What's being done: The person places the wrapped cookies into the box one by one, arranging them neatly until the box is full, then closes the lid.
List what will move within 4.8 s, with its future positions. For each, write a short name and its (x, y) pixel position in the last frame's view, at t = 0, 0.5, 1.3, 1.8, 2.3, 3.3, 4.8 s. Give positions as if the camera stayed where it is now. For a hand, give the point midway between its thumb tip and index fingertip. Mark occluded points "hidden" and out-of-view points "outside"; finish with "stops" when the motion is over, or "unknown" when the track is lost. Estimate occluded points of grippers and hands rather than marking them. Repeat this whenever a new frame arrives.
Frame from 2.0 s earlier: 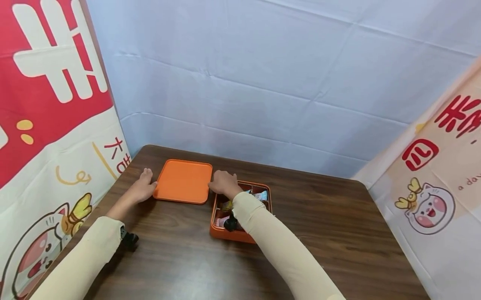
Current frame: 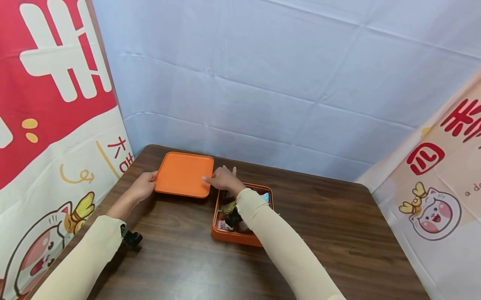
orange square lid: (185, 174) (190, 169) (206, 165) (218, 168) (230, 172) (245, 173) (246, 189)
left hand: (163, 176) (168, 173) (182, 173) (193, 174) (205, 178) (219, 180) (223, 182)
right hand: (215, 183) (221, 174) (238, 167) (252, 171) (265, 176) (281, 182) (287, 189)

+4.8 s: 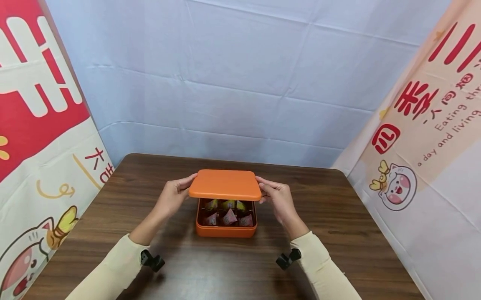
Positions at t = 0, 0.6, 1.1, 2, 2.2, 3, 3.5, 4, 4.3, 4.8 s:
orange square lid: (225, 183) (226, 192) (227, 198) stops
left hand: (203, 180) (201, 181) (204, 189) (206, 199) (205, 200) (207, 212) (206, 212) (203, 186) (208, 177) (210, 178)
right hand: (263, 179) (258, 188) (257, 195) (256, 201) (259, 193) (254, 180) (254, 181) (267, 198) (260, 214) (258, 215)

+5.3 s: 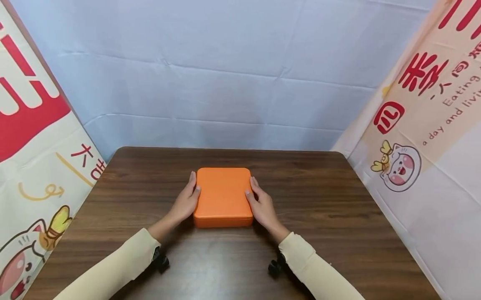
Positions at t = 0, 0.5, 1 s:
orange square lid: (223, 193) (226, 195) (235, 202)
orange square cookie box: (223, 208) (226, 210) (235, 217)
left hand: (204, 178) (209, 184) (216, 190)
right hand: (254, 184) (256, 185) (263, 191)

